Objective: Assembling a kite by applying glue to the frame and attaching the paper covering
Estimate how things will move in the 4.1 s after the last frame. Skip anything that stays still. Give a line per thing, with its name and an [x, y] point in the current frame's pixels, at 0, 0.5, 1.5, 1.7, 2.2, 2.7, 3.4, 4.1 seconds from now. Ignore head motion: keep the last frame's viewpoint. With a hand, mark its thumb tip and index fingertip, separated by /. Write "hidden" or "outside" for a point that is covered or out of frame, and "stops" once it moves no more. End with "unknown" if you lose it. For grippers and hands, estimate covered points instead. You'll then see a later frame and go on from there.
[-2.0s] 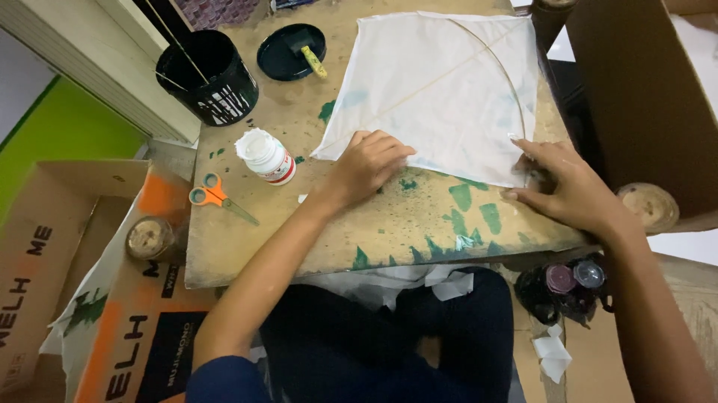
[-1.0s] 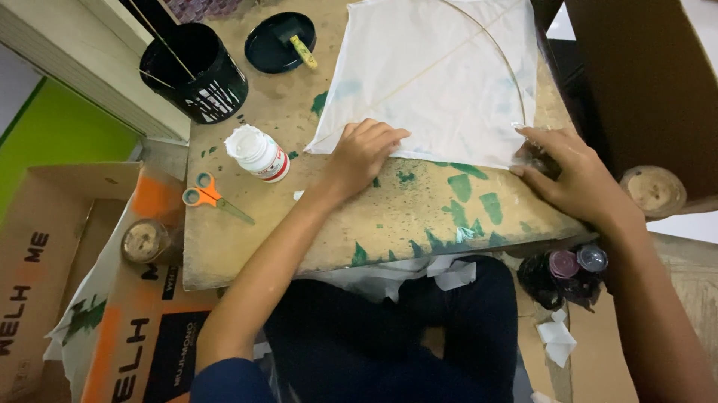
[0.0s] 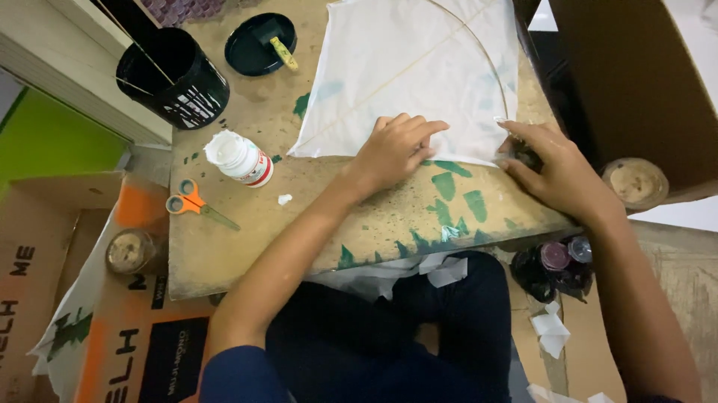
white paper kite with bamboo frame: [417, 72] [417, 72] [406, 80] [406, 78] [404, 76] [410, 71] stops
left hand: [430, 152]/[446, 127] [401, 135]/[415, 115] [330, 164]/[344, 130] [325, 167]/[338, 134] [332, 181]/[325, 157] [320, 178]/[328, 164] [322, 164]/[318, 165] [327, 158]/[317, 162]
right hand: [507, 168]/[503, 124] [510, 158]/[503, 119] [379, 165]/[366, 111] [383, 161]/[368, 114] [394, 153]/[377, 115] [403, 142]/[393, 104] [405, 145]/[393, 110] [400, 142]/[390, 106]

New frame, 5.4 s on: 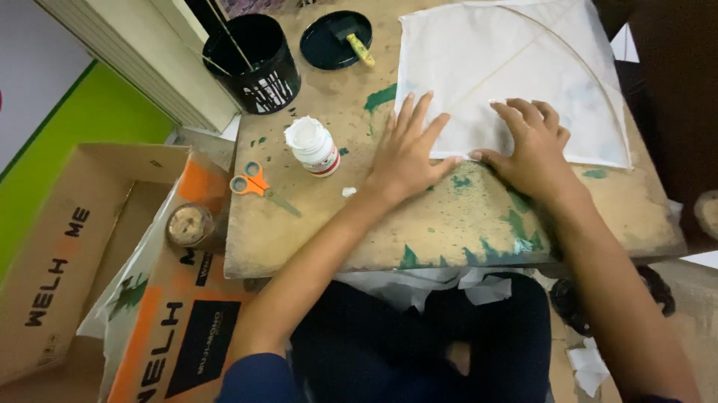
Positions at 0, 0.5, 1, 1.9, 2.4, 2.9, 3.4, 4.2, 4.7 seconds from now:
white paper kite with bamboo frame: [507, 81] [512, 82] [499, 91] [493, 88] [497, 84] [497, 79] [501, 80] [506, 121] [516, 125]
left hand: [461, 161]/[446, 118] [455, 153]/[441, 102] [427, 136]/[417, 88] [479, 180]/[477, 130] [470, 175]/[477, 122] [474, 172]/[469, 129] [479, 175]/[471, 134] [479, 184]/[483, 146] [459, 181]/[442, 137]
right hand: [474, 156]/[492, 105] [480, 156]/[497, 107] [534, 145]/[544, 107] [490, 206]/[492, 154] [499, 199]/[502, 147] [513, 176]/[513, 136] [521, 169]/[525, 132] [558, 162]/[579, 116] [571, 173]/[582, 123]

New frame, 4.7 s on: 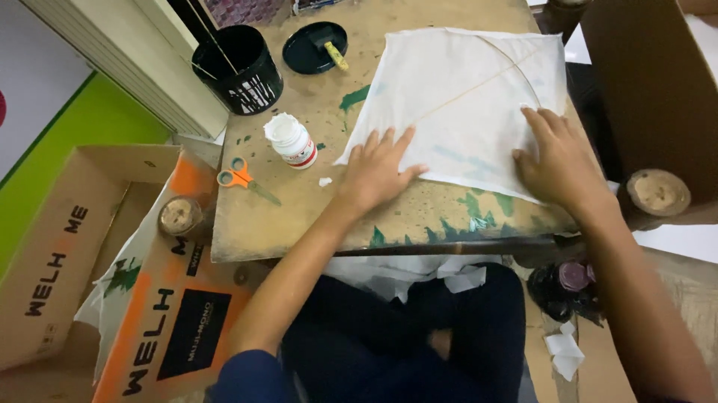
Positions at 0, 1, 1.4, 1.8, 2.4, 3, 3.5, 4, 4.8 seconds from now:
white paper kite with bamboo frame: [466, 110] [444, 149] [435, 141] stops
white glue jar with red label: [292, 141] [292, 141] [292, 141] [292, 141] [304, 133] [404, 128] [434, 137] [438, 136] [439, 135]
left hand: [424, 166]/[408, 127] [402, 169]/[398, 145] [359, 110]/[352, 89] [279, 133]/[263, 111] [320, 150]/[299, 117] [393, 153]/[403, 97] [424, 156]/[444, 113] [429, 155]/[445, 109] [432, 153]/[443, 111]
right hand: [520, 152]/[527, 107] [535, 160]/[535, 111] [453, 135]/[454, 91] [335, 153]/[313, 114] [329, 145]/[300, 114] [454, 166]/[432, 129] [481, 170]/[460, 147] [472, 167]/[454, 144] [471, 183]/[457, 158]

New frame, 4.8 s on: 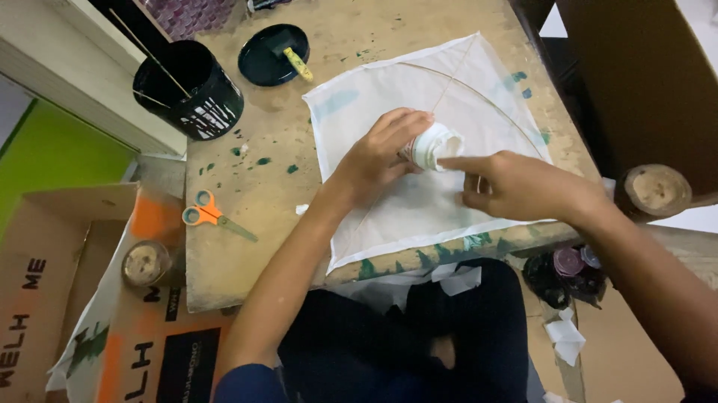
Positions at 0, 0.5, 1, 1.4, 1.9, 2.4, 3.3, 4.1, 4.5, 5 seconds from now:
white glue jar with red label: [431, 148] [419, 154] [408, 155] [410, 151] [393, 136] [370, 117] stops
left hand: [425, 169]/[434, 123] [417, 182]/[427, 129] [410, 180]/[417, 128] [401, 179]/[414, 127] [381, 157]/[380, 114] [404, 108]/[405, 74] [448, 52]/[462, 40] [462, 60]/[476, 44] [462, 56]/[480, 42] [460, 59]/[475, 49]
right hand: [471, 199]/[452, 170] [481, 169]/[454, 149] [472, 163]/[447, 151] [464, 155]/[438, 136] [479, 148]/[457, 108] [603, 61]/[530, 75] [504, 77]/[491, 51] [498, 70]/[487, 54] [485, 68]/[484, 51] [501, 101]/[501, 85]

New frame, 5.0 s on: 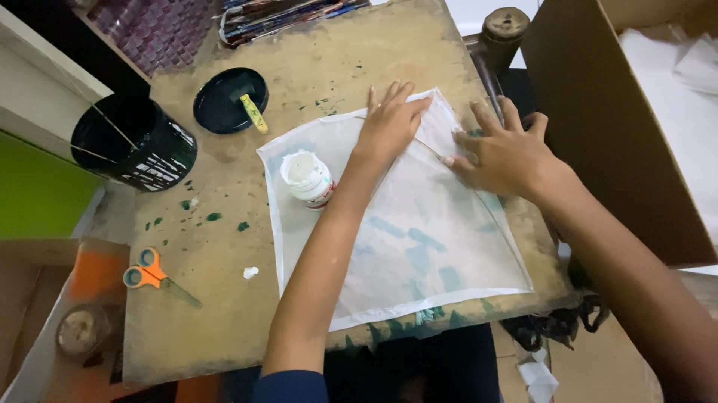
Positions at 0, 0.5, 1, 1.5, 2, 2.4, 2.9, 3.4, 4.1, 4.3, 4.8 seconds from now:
left hand: [418, 112]/[434, 103] [420, 113]/[435, 104] [420, 113]/[427, 97] [417, 112]/[427, 94] [443, 151]/[451, 130] [436, 152]/[444, 126] [383, 144]/[391, 126] [279, 193]/[277, 147] [328, 209]/[311, 157] stops
right hand: [456, 158]/[459, 139] [442, 138]/[449, 117] [440, 155]/[453, 121] [458, 187]/[470, 152] [458, 185]/[467, 151] [465, 197]/[475, 163] [469, 204]/[461, 159] [382, 235]/[345, 178] [368, 179]/[313, 148] [360, 173]/[312, 144] [354, 173]/[312, 149]

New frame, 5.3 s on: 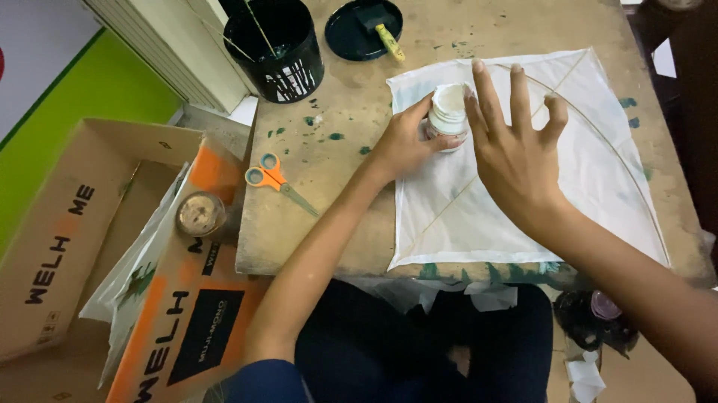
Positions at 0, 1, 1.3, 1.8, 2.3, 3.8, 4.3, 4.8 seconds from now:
white glue jar with red label: [448, 118] [449, 128] [444, 136] [436, 124] [442, 129] [449, 144] [464, 143] [462, 144]
left hand: [456, 145]/[448, 95] [442, 152]/[440, 102] [446, 166]/[443, 103] [448, 156]/[440, 99] [445, 153]/[452, 106] [439, 169]/[439, 113] [448, 161]/[452, 108] [459, 172]/[459, 115]
right hand: [492, 122]/[477, 83] [516, 141]/[492, 97] [508, 142]/[491, 100] [507, 156]/[481, 127] [497, 162]/[463, 138] [489, 148]/[494, 92] [505, 128]/[516, 85] [533, 127]/[495, 107]

